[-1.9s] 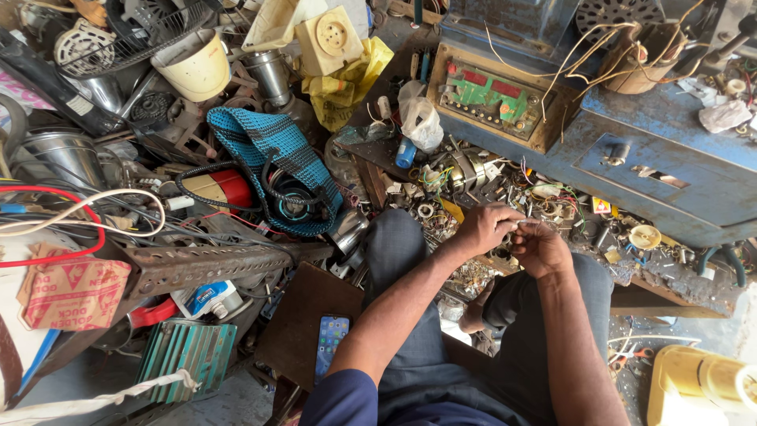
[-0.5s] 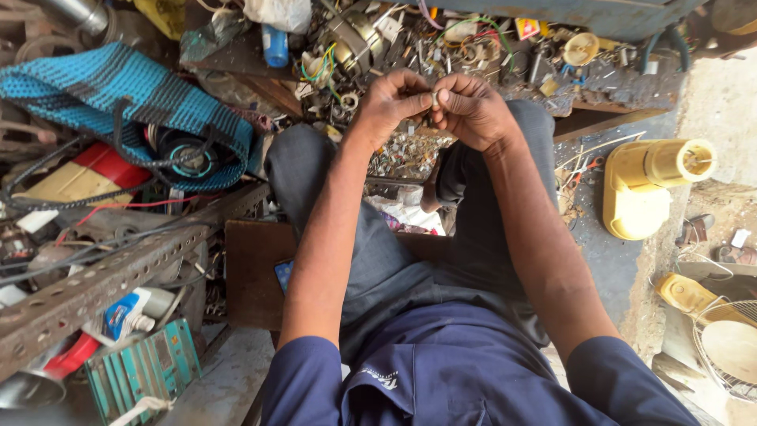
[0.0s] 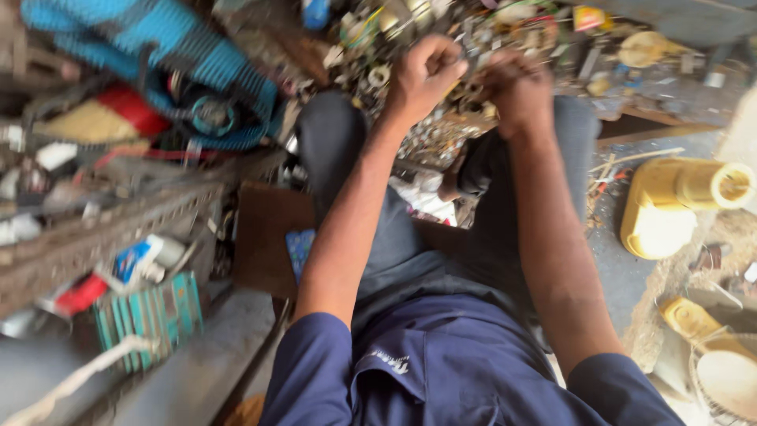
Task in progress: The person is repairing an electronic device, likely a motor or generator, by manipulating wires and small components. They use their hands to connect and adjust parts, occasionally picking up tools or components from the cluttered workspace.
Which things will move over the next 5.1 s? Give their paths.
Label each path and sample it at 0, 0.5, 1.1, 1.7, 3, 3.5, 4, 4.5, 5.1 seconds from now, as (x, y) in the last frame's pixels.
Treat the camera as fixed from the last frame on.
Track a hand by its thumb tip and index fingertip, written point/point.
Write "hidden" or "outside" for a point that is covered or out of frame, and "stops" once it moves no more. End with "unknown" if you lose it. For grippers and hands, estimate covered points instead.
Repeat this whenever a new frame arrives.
smartphone with lit blue screen: (298, 250) (298, 250) (277, 231) (242, 213) hidden hidden hidden hidden hidden
left hand: (464, 68)/(456, 57) (295, 227)/(259, 201) (298, 248)/(235, 212) (331, 187)/(320, 169) (324, 199)/(326, 192) (319, 197)/(322, 191) (315, 200)/(317, 194) (235, 129)/(231, 115) (433, 139)/(440, 122)

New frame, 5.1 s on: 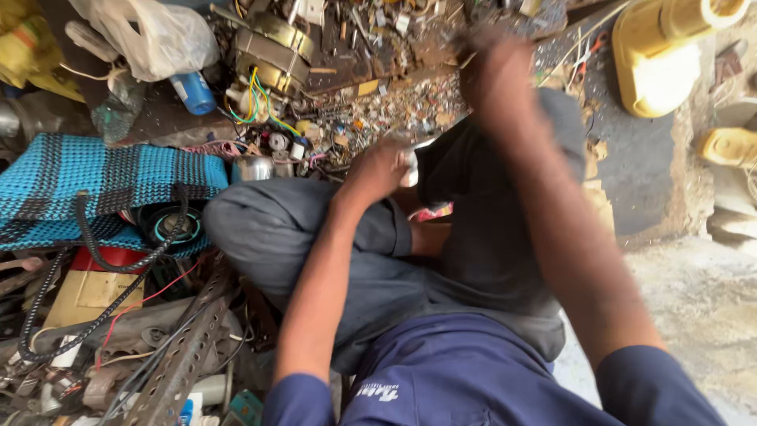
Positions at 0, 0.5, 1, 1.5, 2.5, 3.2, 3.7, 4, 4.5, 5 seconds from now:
short thin wire piece with small metal part: hidden hidden hidden (399, 134) (397, 115) (398, 128) (396, 128) (396, 135) hidden hidden
left hand: (405, 172)/(403, 151) (405, 162)/(398, 148) (407, 152)/(399, 140) (375, 126)/(387, 132) (395, 137)/(394, 100) (392, 139)/(396, 134) (382, 130)/(389, 134) (395, 134)/(390, 130) (571, 15)/outside outside

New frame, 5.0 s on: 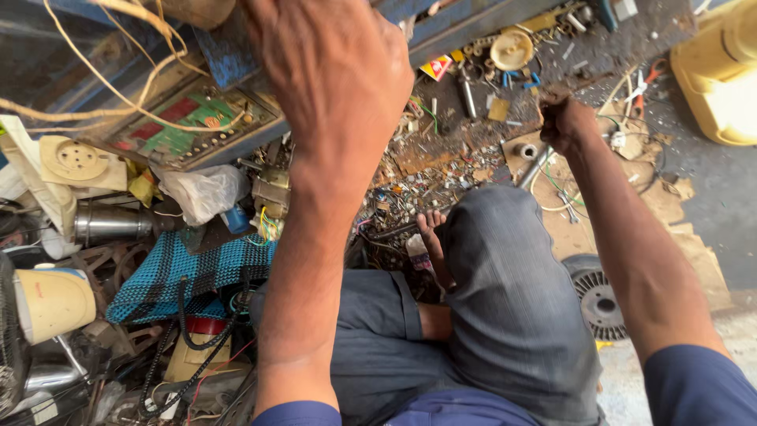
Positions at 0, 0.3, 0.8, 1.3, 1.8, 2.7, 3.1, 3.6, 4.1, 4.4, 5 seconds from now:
translucent white plastic bag of parts: hidden hidden hidden hidden (527, 152) (544, 194) (541, 198) (612, 219) (609, 309) (619, 311) (591, 206)
left hand: (376, 21)/outside (396, 29)/outside (371, 45)/outside (323, 58)/(324, 28) (328, 166)/(336, 173) (622, 245)/(620, 236) (621, 243)/(607, 241) (606, 237)/(607, 232) (589, 247)/(581, 242) (556, 248)/(572, 220) (566, 239)/(580, 229)
right hand: (549, 102)/(544, 100) (540, 70)/(534, 76) (536, 70)/(533, 80) (550, 98)/(550, 109) (563, 186)/(560, 177) (643, 248)/(620, 216) (633, 238)/(614, 241) (681, 317)/(648, 302) outside/(667, 397) outside (560, 269)/(583, 231)

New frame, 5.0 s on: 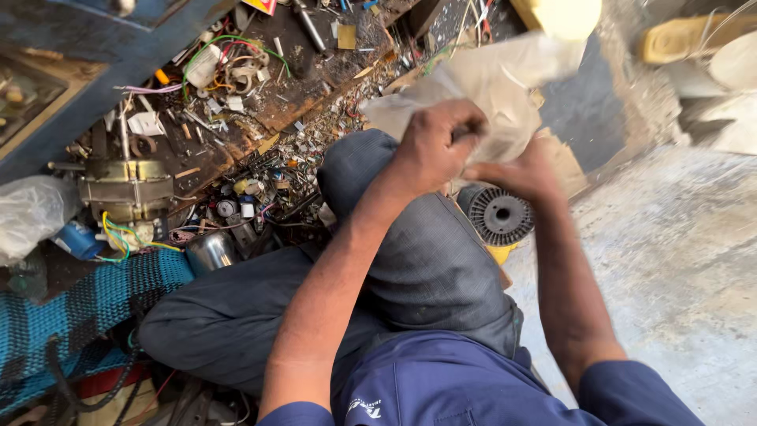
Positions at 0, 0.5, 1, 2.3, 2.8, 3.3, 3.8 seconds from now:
translucent white plastic bag of parts: (485, 95) (402, 40) hidden hidden hidden hidden hidden
left hand: (468, 132)/(477, 117) (305, 203)/(310, 192) (296, 241)/(293, 232) (324, 245)/(319, 230) (327, 239)/(322, 225) (318, 238)/(309, 225) (293, 229)/(288, 210)
right hand: (474, 169)/(486, 124) (389, 40)/(384, 44) outside (349, 49)/(353, 53) (341, 68)/(348, 70) (422, 71)/(416, 77) (331, 112)/(329, 95)

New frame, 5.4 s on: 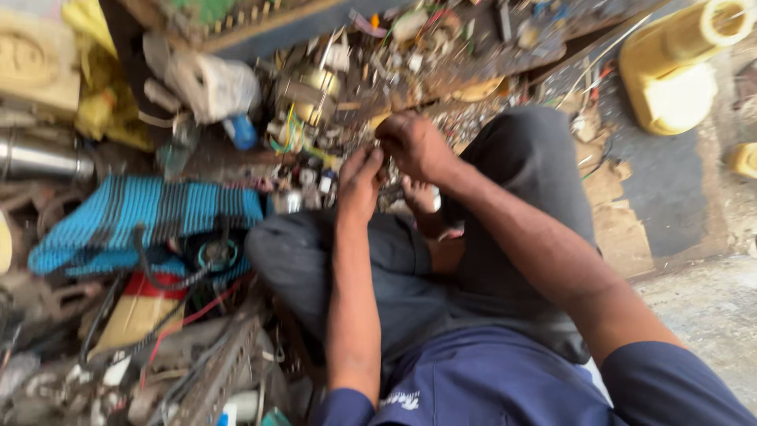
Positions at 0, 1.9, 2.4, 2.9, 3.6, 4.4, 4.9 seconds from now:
short thin wire piece with small metal part: (380, 142) hidden (401, 131) (401, 127) (390, 146) (391, 151) (403, 138)
left hand: (375, 156)/(381, 159) (323, 158)/(316, 154) (387, 147)/(381, 134) (391, 152)/(389, 144) (383, 152)/(382, 149) (387, 159)/(388, 156) (389, 147)/(381, 138)

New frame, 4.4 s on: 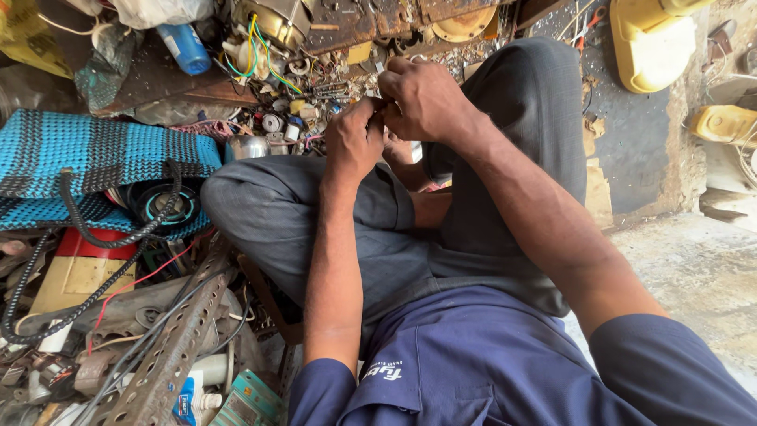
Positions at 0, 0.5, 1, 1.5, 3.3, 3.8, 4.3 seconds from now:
short thin wire piece with small metal part: (382, 102) (396, 88) hidden hidden hidden hidden hidden
small orange component: hidden hidden hidden hidden (391, 80) (394, 116) hidden
left hand: (376, 111)/(378, 109) (380, 98)/(371, 86) unknown
right hand: (391, 113)/(394, 94) (406, 83)/(409, 72) (440, 78)/(437, 68) (466, 33)/(475, 22) unknown

